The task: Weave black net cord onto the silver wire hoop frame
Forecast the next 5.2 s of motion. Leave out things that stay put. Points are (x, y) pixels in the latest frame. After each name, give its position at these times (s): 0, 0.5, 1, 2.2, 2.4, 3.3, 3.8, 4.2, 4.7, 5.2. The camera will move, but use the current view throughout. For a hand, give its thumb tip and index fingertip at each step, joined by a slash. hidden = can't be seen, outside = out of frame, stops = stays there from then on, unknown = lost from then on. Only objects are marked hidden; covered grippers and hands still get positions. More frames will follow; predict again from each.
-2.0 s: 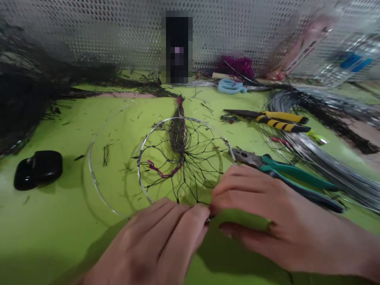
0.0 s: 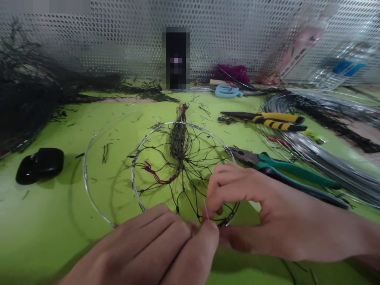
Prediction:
right hand: (215, 234)/(211, 229) (209, 238)/(207, 222) (202, 229)/(209, 230) (206, 223)/(198, 232) (205, 226)/(199, 233) (209, 215)/(199, 228) (211, 209)/(201, 229) (208, 212)/(201, 231) (211, 215)/(202, 231) (208, 218)/(200, 226)

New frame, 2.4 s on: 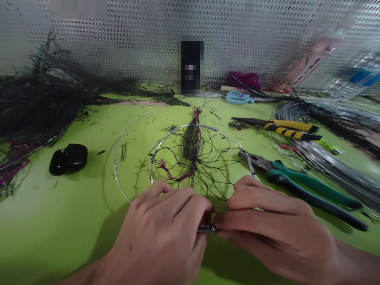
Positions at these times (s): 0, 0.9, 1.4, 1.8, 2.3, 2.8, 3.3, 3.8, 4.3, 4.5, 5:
silver wire hoop with black netting: (202, 174) (206, 170) (206, 168) (204, 168) (205, 169) (205, 169) (208, 169) (208, 171) (207, 170) (204, 170) (203, 168)
left hand: (190, 215)/(202, 222) (195, 194)/(202, 195) (191, 187)/(199, 192) (188, 190)/(200, 192) (182, 199)/(204, 201) (172, 208)/(197, 207) (177, 206)/(199, 203) (183, 201)/(202, 207) (183, 204)/(200, 209) (185, 204)/(200, 210) (184, 201)/(202, 201)
right hand: (223, 223)/(216, 230) (225, 214)/(215, 225) (227, 209)/(218, 226) (222, 212)/(216, 229) (225, 215)/(218, 229) (221, 217)/(215, 224) (221, 211)/(210, 215) (208, 233)/(212, 220) (205, 225)/(215, 225) (208, 217)/(219, 229) (213, 217)/(213, 219)

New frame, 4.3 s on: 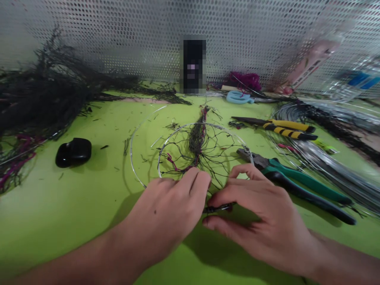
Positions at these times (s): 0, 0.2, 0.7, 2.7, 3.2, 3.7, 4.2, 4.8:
left hand: (182, 197)/(198, 201) (184, 198)/(198, 202) (183, 194)/(200, 194) (206, 210)/(205, 212) (206, 204)/(205, 212) (199, 201)/(202, 207) (202, 208)/(211, 210) (193, 198)/(208, 195)
right hand: (203, 215)/(212, 214) (206, 207)/(215, 218) (211, 208)/(210, 209) (232, 214)/(222, 212) (214, 205)/(213, 209) (213, 208)/(210, 216) (225, 202)/(217, 211) (227, 205)/(217, 206)

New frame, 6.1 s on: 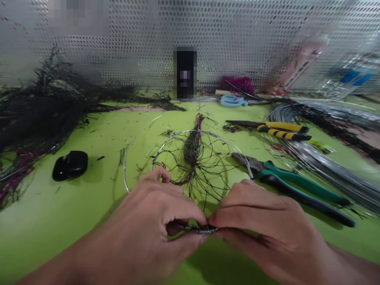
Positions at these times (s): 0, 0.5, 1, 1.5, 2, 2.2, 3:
silver wire hoop with black netting: (202, 178) (202, 178) (203, 174) (205, 174) (204, 174) (201, 172) (204, 168)
left hand: (200, 226)/(196, 243) (192, 211)/(194, 225) (191, 211)/(191, 230) (202, 226)/(189, 234) (206, 225)/(192, 238) (199, 209)/(194, 215) (196, 203)/(192, 210)
right hand: (217, 222)/(212, 232) (215, 228)/(212, 230) (213, 222)/(206, 226) (210, 225)/(208, 235) (216, 230)/(211, 233) (219, 220)/(213, 223) (220, 206)/(204, 212)

